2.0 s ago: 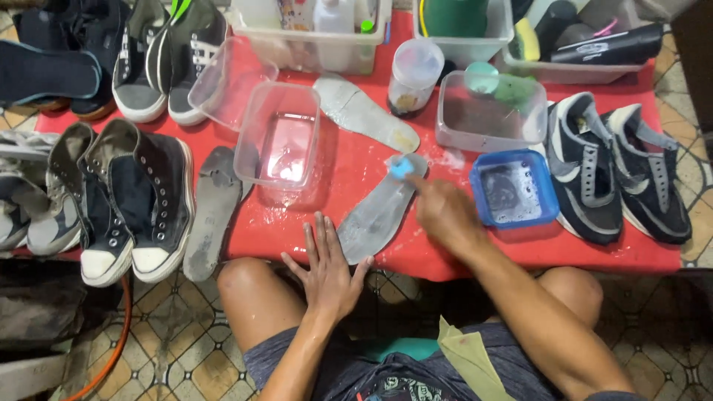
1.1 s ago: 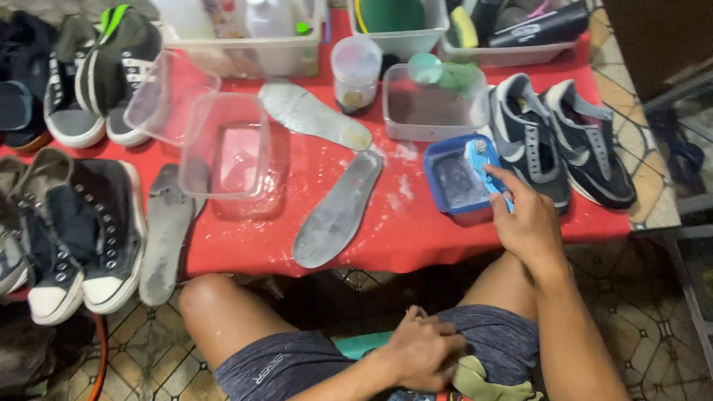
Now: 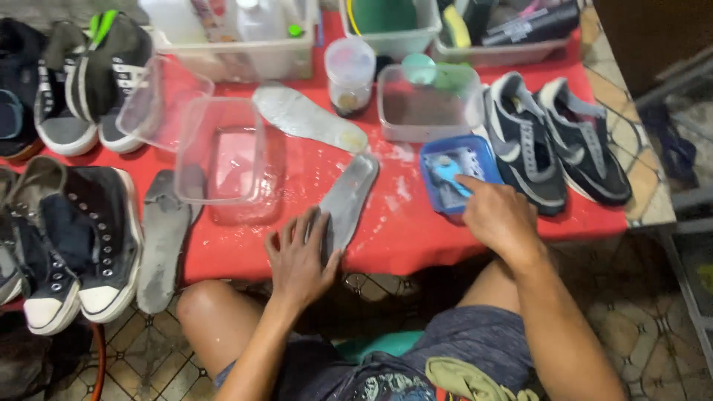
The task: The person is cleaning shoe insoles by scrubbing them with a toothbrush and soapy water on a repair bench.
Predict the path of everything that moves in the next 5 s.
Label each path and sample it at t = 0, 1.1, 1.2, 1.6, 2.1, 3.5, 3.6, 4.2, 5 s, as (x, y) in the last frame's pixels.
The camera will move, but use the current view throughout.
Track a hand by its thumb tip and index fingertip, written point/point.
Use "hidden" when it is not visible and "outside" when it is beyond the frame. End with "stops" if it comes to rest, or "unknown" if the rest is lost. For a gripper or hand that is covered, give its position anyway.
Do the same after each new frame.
blue toothbrush: (456, 178) (354, 196) (332, 243) (354, 203) (332, 220) (328, 222) (358, 176) (351, 212) (334, 208)
grey insole: (343, 207) (319, 220) stops
left hand: (338, 254)/(325, 217) (327, 257)/(291, 218) (326, 257)/(292, 218) (328, 257)/(293, 217) (328, 258)/(293, 218) stops
right hand: (480, 202)/(458, 181) (365, 218)/(373, 214) (358, 260)/(337, 246) (382, 221)/(381, 214) (355, 244)/(351, 240) (355, 233)/(363, 229) (375, 199)/(360, 182) (375, 234)/(376, 225) (359, 227)/(363, 220)

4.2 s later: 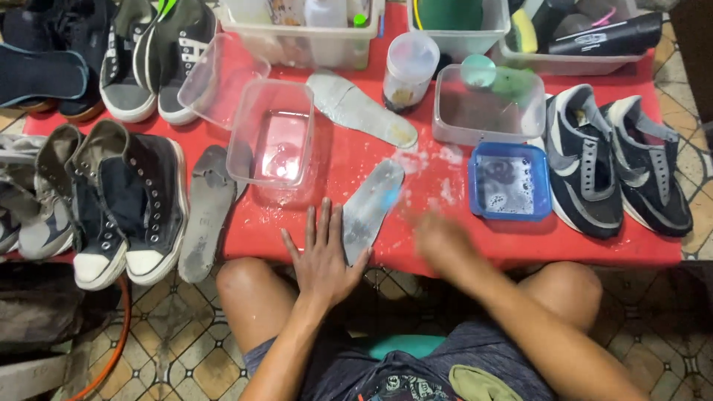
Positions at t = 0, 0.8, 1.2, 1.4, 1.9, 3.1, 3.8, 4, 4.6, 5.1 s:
blue toothbrush: (398, 205) (383, 200) (371, 209) (393, 183) (387, 211) (377, 213) (457, 163) (521, 184) (519, 186) (420, 204)
grey insole: (367, 213) (367, 212) (366, 213) (366, 212) (367, 211) (366, 210) (366, 209) (372, 229) (403, 193) (384, 207)
left hand: (370, 252)/(338, 207) (369, 253)/(338, 207) (371, 249)/(336, 207) (371, 250)/(335, 208) (370, 250)/(335, 207) (372, 249)/(336, 207) (371, 255)/(335, 214) (365, 237)/(352, 218) (399, 224)/(400, 199) (350, 245)/(324, 210)
right hand: (421, 231)/(422, 221) (408, 221)/(411, 215) (391, 236)/(368, 219) (393, 243)/(373, 229) (411, 235)/(416, 233) (401, 233)/(383, 217) (474, 201)/(458, 166) (536, 208)/(523, 187) (537, 206)/(523, 186) (448, 234)/(421, 204)

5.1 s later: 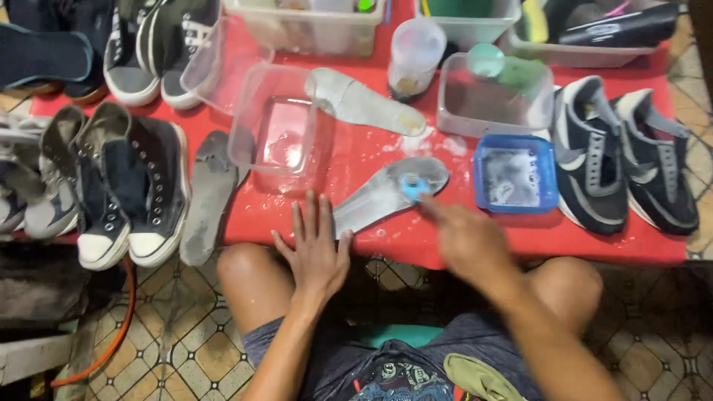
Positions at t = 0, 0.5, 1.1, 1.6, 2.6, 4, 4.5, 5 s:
blue toothbrush: (421, 195) (356, 211) (442, 169) (518, 165) (380, 226) (409, 170) (384, 178) (349, 199)
grey insole: (384, 197) (380, 196) (381, 198) (376, 191) (362, 198) stops
left hand: (349, 234)/(324, 198) (347, 232)/(313, 199) (349, 234)/(317, 202) (372, 231)/(353, 198) (360, 228)/(332, 190) (361, 229)/(335, 193) (360, 229)/(333, 194) (360, 230)/(327, 192)
right hand: (448, 227)/(421, 195) (376, 235)/(377, 221) (449, 207)/(441, 171) (537, 193)/(521, 167) (398, 256)/(378, 234) (431, 200)/(437, 196) (407, 214)/(408, 205) (364, 230)/(349, 205)

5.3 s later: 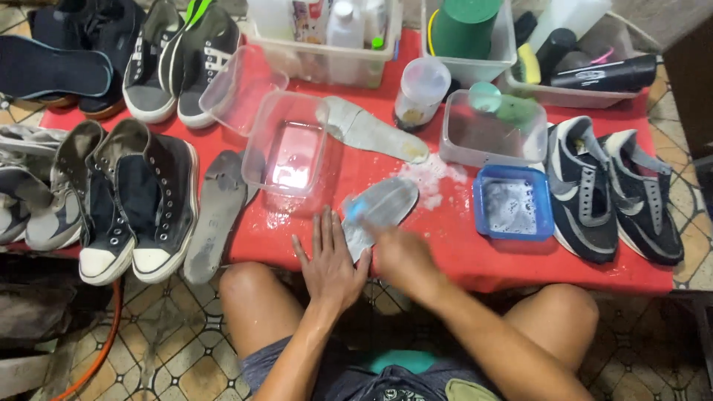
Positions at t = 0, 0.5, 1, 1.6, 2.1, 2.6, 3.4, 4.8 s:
blue toothbrush: (364, 218) (402, 202) (413, 214) (526, 205) (455, 229) (387, 218) (387, 213) (400, 248)
left hand: (368, 251)/(334, 214) (369, 251)/(336, 214) (370, 252)/(346, 215) (372, 255)/(360, 226) (350, 233)/(344, 215) (369, 245)/(349, 212) (373, 244)/(358, 211) (375, 244)/(360, 212)
right hand: (380, 245)/(364, 222) (425, 242)/(421, 231) (431, 251)/(431, 244) (541, 232)/(524, 215) (474, 247)/(457, 230) (415, 239)/(414, 230) (409, 237)/(386, 214) (412, 276)/(400, 257)

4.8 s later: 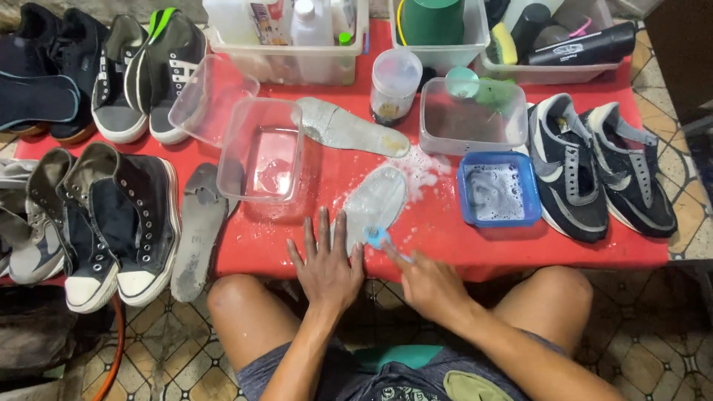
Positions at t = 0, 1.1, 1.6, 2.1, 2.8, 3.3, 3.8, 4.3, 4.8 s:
blue toothbrush: (387, 245) (355, 221) (389, 221) (453, 230) (489, 193) (502, 192) (493, 195) (398, 196) (391, 182)
grey insole: (369, 212) (366, 211) (366, 213) (377, 206) (382, 206) (383, 214) (358, 205) (368, 203) (367, 202)
left hand: (359, 244)/(342, 212) (356, 248)/(330, 214) (357, 250)/(330, 215) (368, 228)/(349, 197) (396, 214)/(372, 179) (399, 207)/(380, 175) (310, 237)/(322, 232) (372, 251)/(344, 215) (373, 246)/(344, 212)
right hand: (401, 272)/(388, 254) (378, 239)/(368, 225) (406, 249)/(389, 229) (465, 260)/(451, 223) (508, 219)/(500, 212) (523, 219)/(510, 208) (511, 228)/(506, 203) (422, 234)/(423, 227) (410, 201)/(396, 183)

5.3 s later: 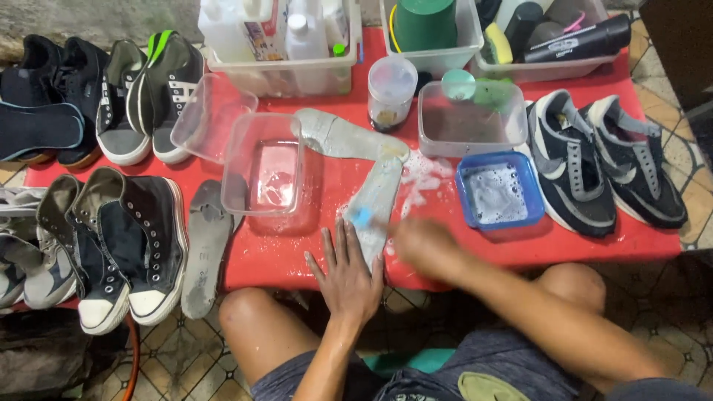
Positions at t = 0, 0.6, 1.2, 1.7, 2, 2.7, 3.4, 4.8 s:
blue toothbrush: (372, 222) (388, 182) (407, 178) (391, 231) (386, 181) (376, 217) (446, 265) (513, 215)
grey insole: (372, 212) (371, 211) (371, 211) (374, 210) (371, 211) (374, 210) (376, 211) (264, 179)
left hand: (379, 256)/(350, 224) (380, 255)/(350, 224) (380, 257)/(350, 224) (379, 256)/(349, 223) (379, 256)/(351, 223) (381, 256)/(348, 223) (381, 260)/(354, 225) (402, 183)/(381, 145)
right hand: (401, 238)/(385, 231) (415, 209)/(409, 206) (414, 234)/(414, 227) (410, 264)/(391, 233) (402, 213)/(401, 191) (400, 236)/(371, 215) (457, 286)/(443, 252) (531, 242)/(518, 211)

